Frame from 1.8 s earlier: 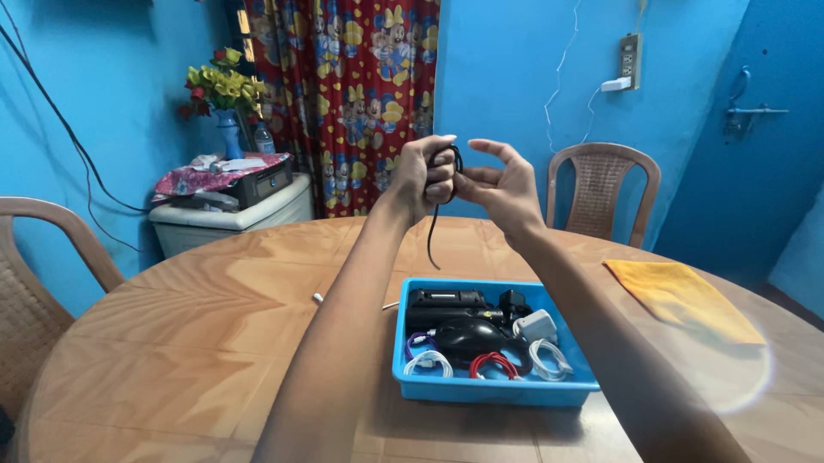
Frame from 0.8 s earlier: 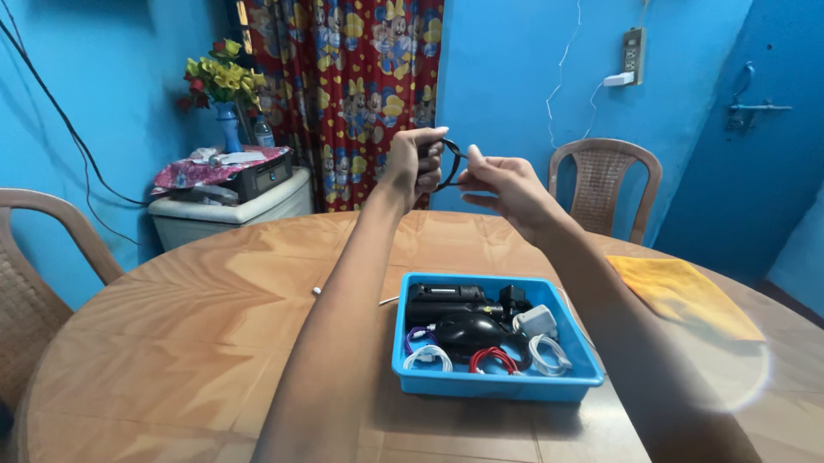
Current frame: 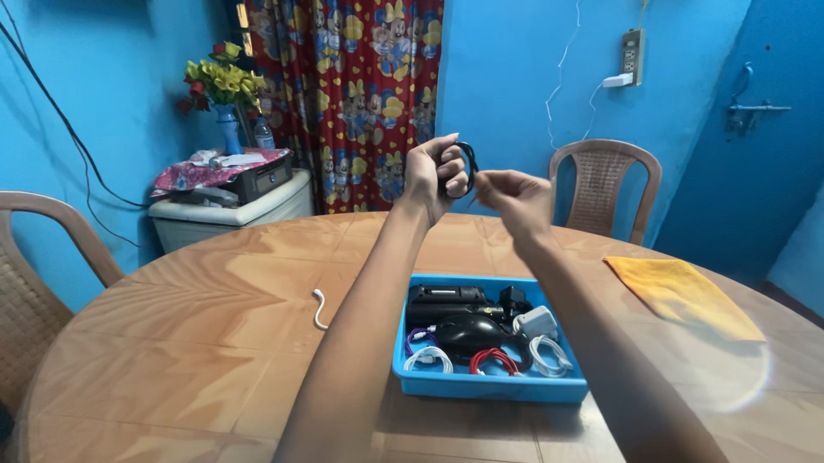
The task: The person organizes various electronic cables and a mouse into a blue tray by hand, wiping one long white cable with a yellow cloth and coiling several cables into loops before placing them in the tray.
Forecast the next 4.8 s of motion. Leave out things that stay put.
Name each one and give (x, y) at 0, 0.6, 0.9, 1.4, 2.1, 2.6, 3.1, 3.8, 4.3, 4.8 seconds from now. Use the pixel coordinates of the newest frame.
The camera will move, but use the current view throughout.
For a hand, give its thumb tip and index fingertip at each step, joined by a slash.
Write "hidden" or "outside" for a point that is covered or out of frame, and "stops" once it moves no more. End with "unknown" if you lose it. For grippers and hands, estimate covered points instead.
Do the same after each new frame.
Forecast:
black cable: (466, 170) (467, 185) (461, 191) (463, 189) (507, 302) (533, 363) (547, 371) stops
long white cable: (321, 322) (321, 322) (321, 322) (321, 322) (321, 322) (321, 322) (321, 322) (445, 249) (477, 171) (443, 187)
left hand: (451, 135)/(438, 156) (461, 153)/(463, 177) (455, 153)/(455, 188) (450, 153)/(457, 186) (509, 275)/(505, 293) (519, 362)/(516, 354) (413, 257)/(419, 256) (379, 245)/(369, 235) (403, 181)/(389, 212) (465, 103)/(478, 96)
right hand: (478, 180)/(477, 172) (483, 183)/(515, 173) (484, 201)/(485, 194) (482, 201)/(477, 205) (521, 292)/(517, 296) (546, 360)/(547, 349) (538, 281)/(542, 282) (385, 254)/(379, 220) (493, 170)/(492, 177) (442, 203)/(441, 204)

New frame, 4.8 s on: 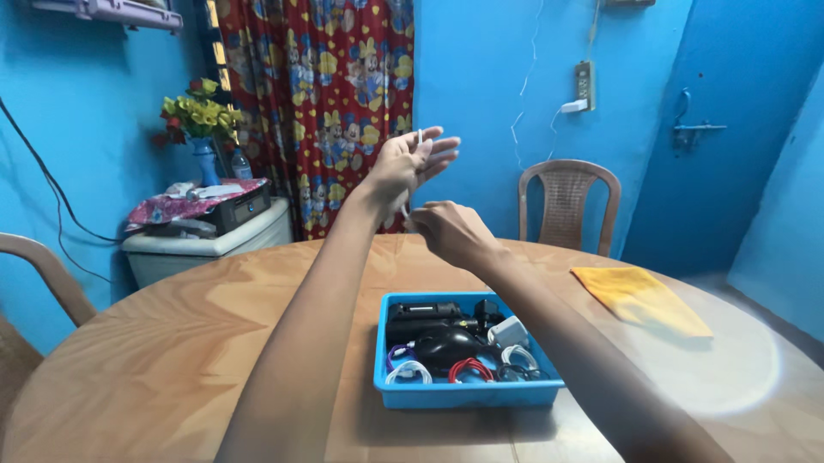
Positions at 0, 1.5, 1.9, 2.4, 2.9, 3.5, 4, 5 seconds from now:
long white cable: (408, 212) (413, 181) (429, 124) (415, 176) (430, 135) (397, 166) (419, 134) (406, 158)
left hand: (430, 137)/(441, 130) (393, 113)/(406, 114) (427, 124)/(457, 132) (419, 101)/(431, 129) (428, 112)/(451, 139) (400, 102)/(425, 105) (416, 97)/(425, 140) (415, 117)/(410, 139)
right hand: (414, 227)/(414, 228) (422, 193)/(434, 201) (440, 106)/(448, 96) (425, 197)/(399, 182) (443, 116)/(447, 110) (425, 219)/(389, 211) (433, 127)/(426, 111) (441, 157)/(461, 122)

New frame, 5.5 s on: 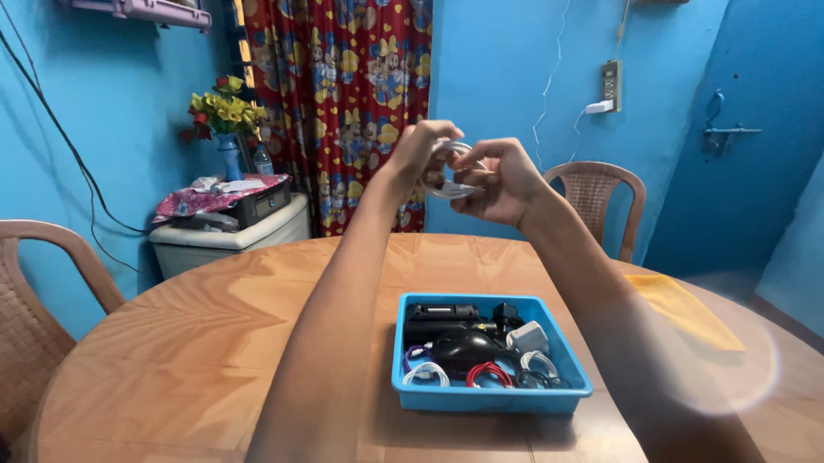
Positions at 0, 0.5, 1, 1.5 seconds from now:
long white cable: (453, 171) (487, 305) (519, 357) (519, 357)
left hand: (451, 132)/(453, 151) (487, 293)/(477, 299) (484, 309)/(483, 305) (388, 278)/(366, 248)
right hand: (471, 152)/(463, 163) (504, 300)/(509, 297) (536, 321)/(549, 323) (584, 278)/(600, 256)

